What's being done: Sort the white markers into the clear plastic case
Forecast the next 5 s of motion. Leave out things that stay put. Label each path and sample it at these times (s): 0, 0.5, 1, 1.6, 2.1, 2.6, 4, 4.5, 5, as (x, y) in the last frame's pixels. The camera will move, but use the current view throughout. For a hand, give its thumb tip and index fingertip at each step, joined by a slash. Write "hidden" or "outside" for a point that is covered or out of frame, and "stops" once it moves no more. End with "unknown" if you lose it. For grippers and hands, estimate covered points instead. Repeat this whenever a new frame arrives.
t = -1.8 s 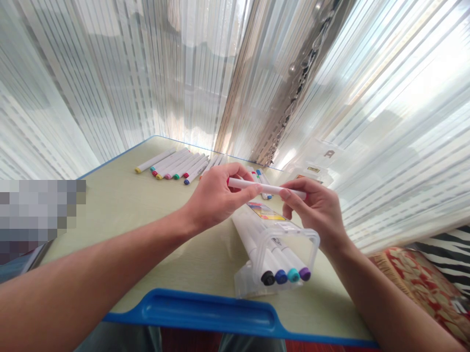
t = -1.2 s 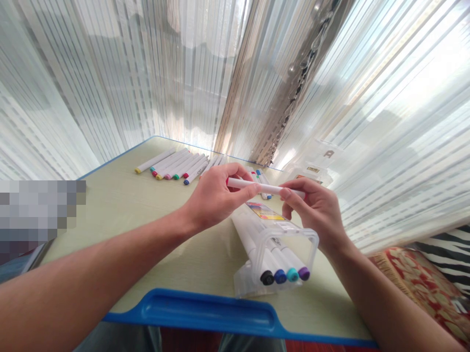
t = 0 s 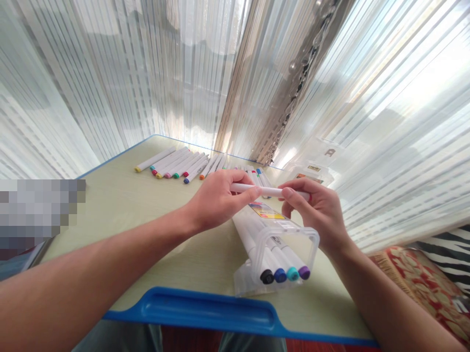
white marker with pink-red cap: (268, 191) (263, 186) (264, 182) (271, 179) (271, 178) (272, 179) (270, 178) (270, 183) (272, 188)
left hand: (263, 191)/(253, 199) (261, 186)/(254, 192) (253, 173)/(252, 183) (247, 169)/(249, 179) (247, 171)/(248, 181) (246, 172)/(249, 180) (244, 172)/(250, 179) (246, 172)/(250, 182) (250, 179)/(251, 189)
right hand: (281, 189)/(278, 193) (291, 182)/(285, 189) (296, 180)/(288, 184) (301, 179)/(296, 178) (301, 177)/(296, 178) (300, 179)/(296, 178) (300, 180)/(294, 181) (299, 181)/(292, 185) (297, 181)/(289, 187)

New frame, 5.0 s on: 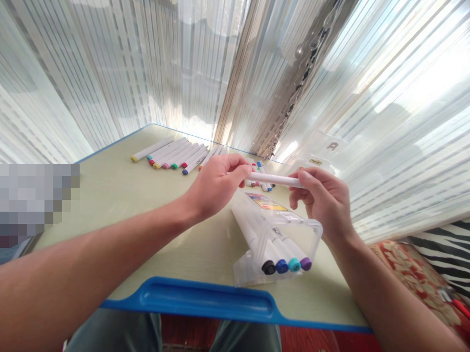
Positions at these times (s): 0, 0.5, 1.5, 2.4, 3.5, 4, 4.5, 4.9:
white marker with pink-red cap: (273, 179) (274, 181) (272, 189) (273, 192) (272, 191) (272, 192) stops
left hand: (252, 169)/(252, 180) (254, 172)/(252, 186) (255, 180)/(246, 198) (260, 186)/(250, 203) (259, 185)/(252, 203) (260, 186)/(252, 202) (260, 188)/(253, 203) (261, 192)/(258, 202)
right hand: (299, 173)/(291, 178) (296, 175)/(288, 182) (292, 178)/(286, 188) (287, 183)/(281, 193) stops

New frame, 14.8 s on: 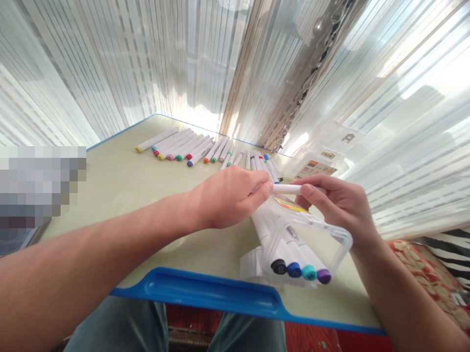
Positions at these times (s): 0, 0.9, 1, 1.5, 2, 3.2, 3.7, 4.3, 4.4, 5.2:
white marker with pink-red cap: (286, 189) (286, 189) (286, 189) (286, 188) (286, 189) (287, 189) (286, 189) (286, 189) (285, 189) (284, 172)
left hand: (272, 187)/(261, 201) (271, 187)/(259, 201) (271, 187)/(259, 201) (272, 187)/(259, 201) (272, 187)/(259, 201) (271, 188)/(258, 202) (271, 187)/(259, 201) (270, 187)/(260, 201) (269, 187)/(260, 201) (253, 159)/(258, 169)
right hand: (299, 187)/(292, 190) (300, 187)/(292, 189) (299, 186)/(292, 189) (300, 186)/(292, 189) (299, 187)/(293, 190) (299, 187)/(292, 190) (299, 188)/(292, 191) (299, 188)/(291, 190) (299, 188)/(292, 190) (316, 172)/(307, 174)

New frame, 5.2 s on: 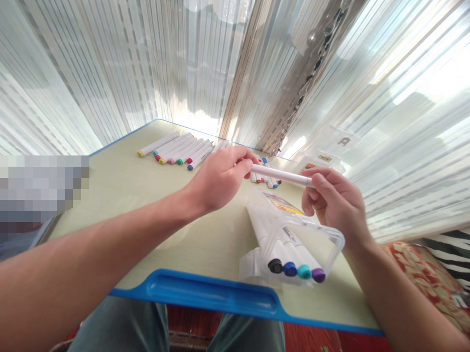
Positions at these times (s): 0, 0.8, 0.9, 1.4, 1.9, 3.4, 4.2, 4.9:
left hand: (252, 163)/(257, 172) (246, 157)/(253, 159) (247, 156)/(252, 159) (247, 157)/(250, 160) (248, 161)/(252, 162) (248, 160)/(255, 161) (248, 162)/(252, 162) (245, 161)/(253, 158)

